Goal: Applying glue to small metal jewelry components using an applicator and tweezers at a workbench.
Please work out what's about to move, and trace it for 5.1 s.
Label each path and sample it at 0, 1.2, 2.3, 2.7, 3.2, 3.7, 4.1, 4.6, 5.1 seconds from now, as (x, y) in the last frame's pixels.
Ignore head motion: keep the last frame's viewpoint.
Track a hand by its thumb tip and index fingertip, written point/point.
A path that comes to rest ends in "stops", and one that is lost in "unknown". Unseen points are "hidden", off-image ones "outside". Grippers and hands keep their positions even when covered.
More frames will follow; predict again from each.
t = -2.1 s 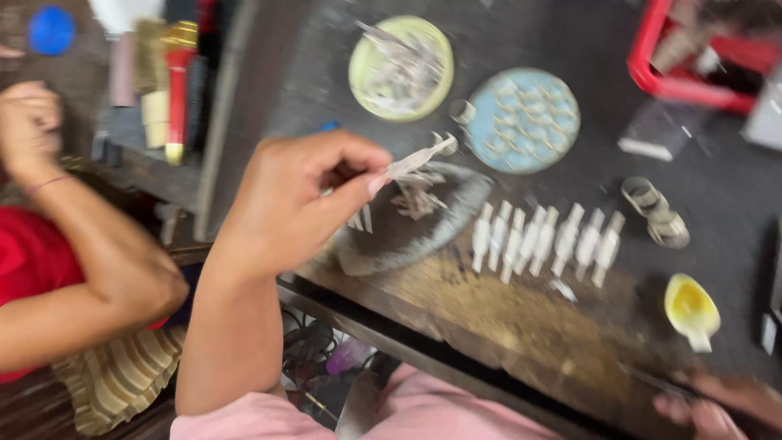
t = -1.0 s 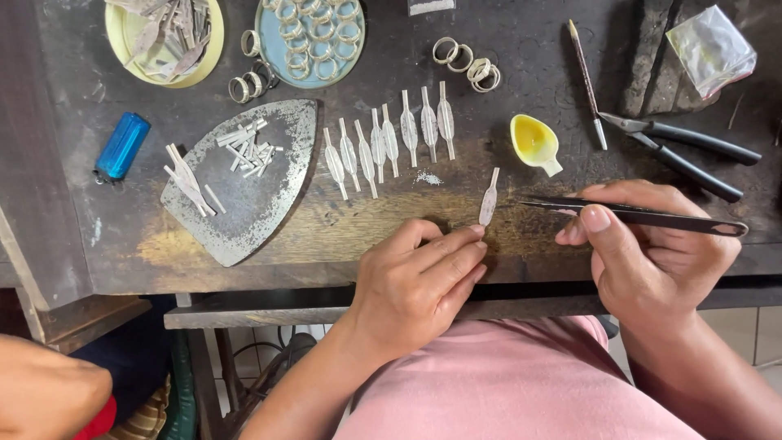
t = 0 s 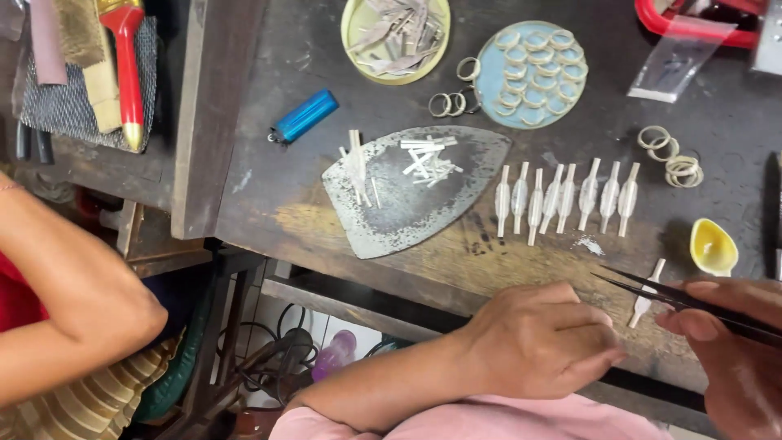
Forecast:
black metal tweezers: (696, 307) (508, 166) (624, 218) (611, 207) (605, 204) (596, 200) (589, 205) (774, 256) outside
leaf-shaped silver ring blank: (646, 293) (646, 293) (646, 293) (646, 293) (646, 293) (646, 293) (646, 293) (646, 293) (647, 278)
small thin silver strip: hidden (425, 152) (511, 216) (505, 207) (502, 207) (498, 208) (492, 209) (614, 237) (718, 312)
left hand: (626, 347)/(603, 349) (572, 329)/(543, 329) (511, 267)/(500, 260) (513, 260)/(488, 265) (511, 257)/(485, 269) (511, 259)/(483, 273) (510, 261)/(482, 275) (524, 274)/(506, 282) (670, 355)/(669, 311)
right hand: (690, 310)/(697, 292) (477, 158)/(477, 158) (582, 216)/(589, 207) (567, 205)/(572, 217) (564, 200)/(566, 228) (556, 199)/(558, 238) (546, 204)/(551, 219) (718, 241)/(717, 250) outside

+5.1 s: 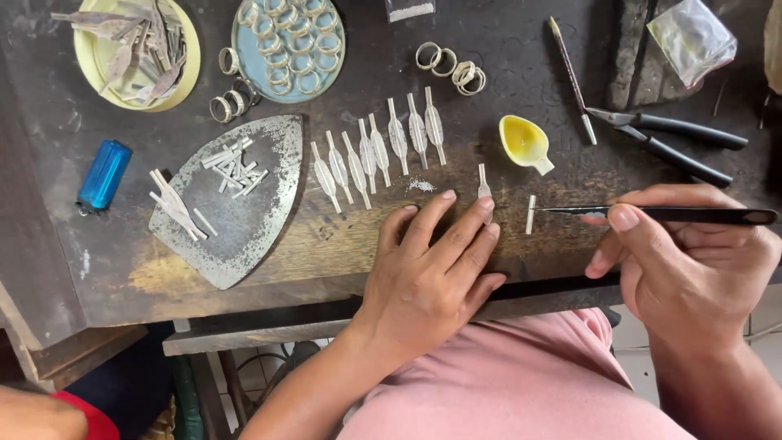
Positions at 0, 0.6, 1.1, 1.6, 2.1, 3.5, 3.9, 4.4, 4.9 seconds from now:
black metal tweezers: (660, 214) (591, 184) (590, 190) (596, 217) (597, 212) (589, 207) (598, 219) (584, 233) (590, 222)
small thin silver strip: (530, 214) (482, 198) (483, 195) (483, 195) (483, 195) (486, 189) (480, 192) stops
left hand: (503, 272)/(490, 230) (494, 259)/(477, 239) (489, 254)/(474, 240) (493, 256)/(479, 237) stops
right hand: (615, 195)/(614, 216) (550, 181)/(554, 191) (545, 186)/(556, 185) (551, 210)/(560, 206) (548, 206)/(561, 199) (547, 197)/(559, 188) (554, 210)/(564, 201) (536, 223)/(552, 213) (544, 212)/(557, 202)

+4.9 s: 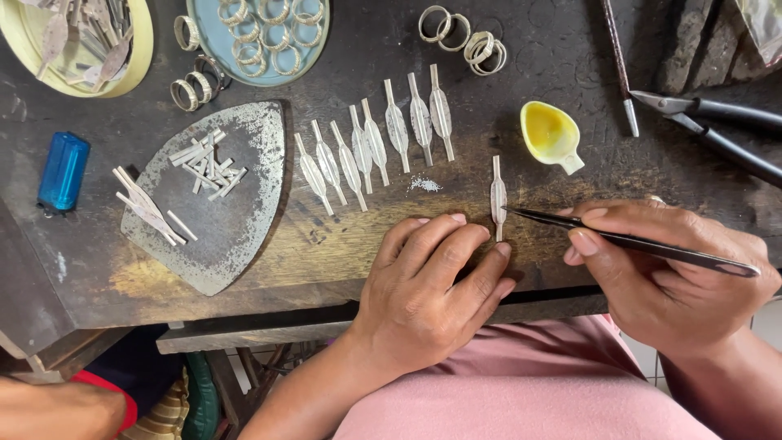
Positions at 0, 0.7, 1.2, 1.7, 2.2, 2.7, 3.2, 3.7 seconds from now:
black metal tweezers: (633, 241) (630, 234) (630, 236) (638, 242) (620, 250) (618, 261) (657, 241) (628, 218)
leaf-shaped silver ring blank: (497, 198) (498, 199) (499, 199) (499, 199) (499, 211) (501, 229) (505, 233) (513, 220)
small thin silver strip: (499, 199) (499, 199) (499, 199) (499, 199) (501, 205) (510, 206) (503, 157) (503, 157)
left hand: (512, 271)/(500, 249) (511, 271)/(500, 249) (511, 272)/(502, 248) (509, 274)/(493, 255) (514, 293)/(480, 275) (516, 312)/(470, 306) (514, 323)/(472, 314) (539, 336)/(500, 318)
right hand: (576, 224)/(593, 213) (577, 218)/(594, 210) (575, 218)/(589, 211) (582, 226)/(597, 216) (573, 233)/(593, 221) (570, 241)/(587, 238) (611, 222)/(623, 217) (626, 248)/(642, 187)

